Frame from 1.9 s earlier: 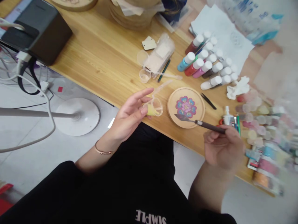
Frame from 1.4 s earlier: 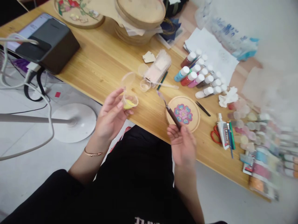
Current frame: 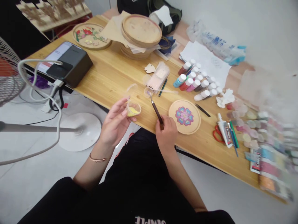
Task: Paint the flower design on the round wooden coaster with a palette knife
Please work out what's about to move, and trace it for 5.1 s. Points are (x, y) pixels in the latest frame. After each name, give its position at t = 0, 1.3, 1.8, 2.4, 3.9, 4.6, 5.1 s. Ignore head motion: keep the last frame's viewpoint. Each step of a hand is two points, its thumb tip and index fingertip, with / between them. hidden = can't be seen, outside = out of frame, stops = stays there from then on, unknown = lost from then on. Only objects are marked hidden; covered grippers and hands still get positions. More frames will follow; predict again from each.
small clear lidded cup of yellow paint: (134, 110) (201, 151) (226, 157) (246, 148) hidden (244, 136) (244, 136)
left hand: (130, 112)/(130, 98) (208, 153)/(203, 139) (237, 159)/(228, 146) (194, 167)/(209, 166) (194, 165)/(200, 163) (196, 166)/(203, 164) (195, 166)/(202, 165)
right hand: (161, 120)/(159, 116) (202, 152)/(209, 146) (217, 158)/(235, 155) (242, 148)/(247, 144) (236, 132)/(233, 131) (204, 112)/(200, 113) (198, 113)/(195, 112)

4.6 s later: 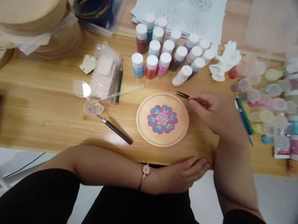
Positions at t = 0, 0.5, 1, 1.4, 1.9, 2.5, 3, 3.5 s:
round wooden coaster with pink and blue flower: (162, 119) (162, 119) (160, 123) (161, 126) stops
right hand: (191, 102)/(186, 104) (182, 106)/(179, 104) (180, 111)/(177, 109) (179, 111)/(176, 110) (179, 111)/(177, 110) (177, 111)/(177, 109) (175, 108)/(177, 108) (177, 110)/(178, 109)

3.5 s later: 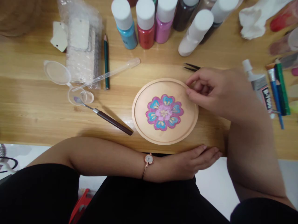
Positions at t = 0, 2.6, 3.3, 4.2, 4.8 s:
palette knife with dark wooden handle: (104, 116) (104, 116) (104, 116) (104, 116) (112, 127)
round wooden coaster with pink and blue flower: (165, 112) (171, 132) stops
round wooden coaster with red flowers and green stems: hidden hidden (103, 76) (120, 139) (112, 123)
right hand: (185, 90)/(186, 89) (182, 89)/(186, 89) (182, 92)/(186, 88) (196, 96)/(193, 93) (203, 90)/(203, 88)

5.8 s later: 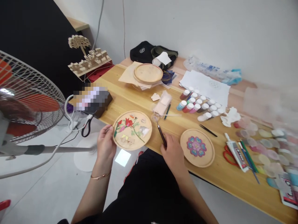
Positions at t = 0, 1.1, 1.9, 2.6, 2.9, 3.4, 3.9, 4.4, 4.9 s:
palette knife with dark wooden handle: (161, 133) hidden hidden (174, 131) (174, 131) (174, 131) (174, 131) (174, 131) (160, 134)
round wooden coaster with pink and blue flower: (197, 147) (197, 147) (196, 146) (199, 149) (203, 157) (207, 160) (209, 160) (207, 154) (208, 153)
round wooden coaster with red flowers and green stems: (132, 130) (143, 131) (167, 145) (168, 145) (176, 147) (178, 143) (179, 142) (178, 137) (180, 134)
left hand: (113, 124)/(109, 127) (124, 124)/(119, 125) (153, 132)/(144, 126) (155, 133)/(146, 127) (165, 134)/(153, 128) (168, 134)/(158, 125) (173, 139)/(163, 123) (171, 132)/(163, 120) (154, 131)/(150, 127)
right hand: (164, 143)/(161, 135) (157, 158)/(150, 152) (189, 160)/(213, 146) (206, 163)/(217, 150) (214, 172)/(225, 160) (215, 177)/(229, 165) (207, 180)/(229, 166) (207, 172)/(226, 159) (214, 172)/(230, 162)

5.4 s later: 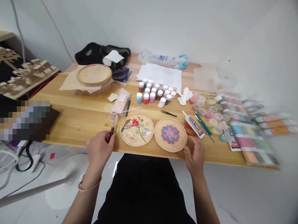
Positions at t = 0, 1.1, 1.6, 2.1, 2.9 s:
palette knife with dark wooden handle: (112, 129) (191, 109) (198, 107) (193, 108) (199, 112)
left hand: (114, 134)/(112, 136) (190, 111)/(188, 115) unknown
right hand: (184, 146)/(189, 136) (182, 120)/(179, 116) (199, 116)/(194, 114) (196, 115)/(191, 116) (202, 117)/(199, 121)

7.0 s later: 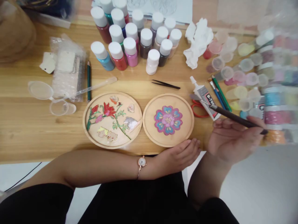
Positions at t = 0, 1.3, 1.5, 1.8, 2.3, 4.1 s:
palette knife with dark wooden handle: (228, 114) (178, 91) (180, 90) (193, 97) (156, 94) (156, 122)
right hand: (255, 125)/(244, 119) (185, 107)/(185, 89) (188, 107)/(189, 89) (200, 115)/(201, 97) (169, 106)/(160, 96) (163, 143)/(161, 128)

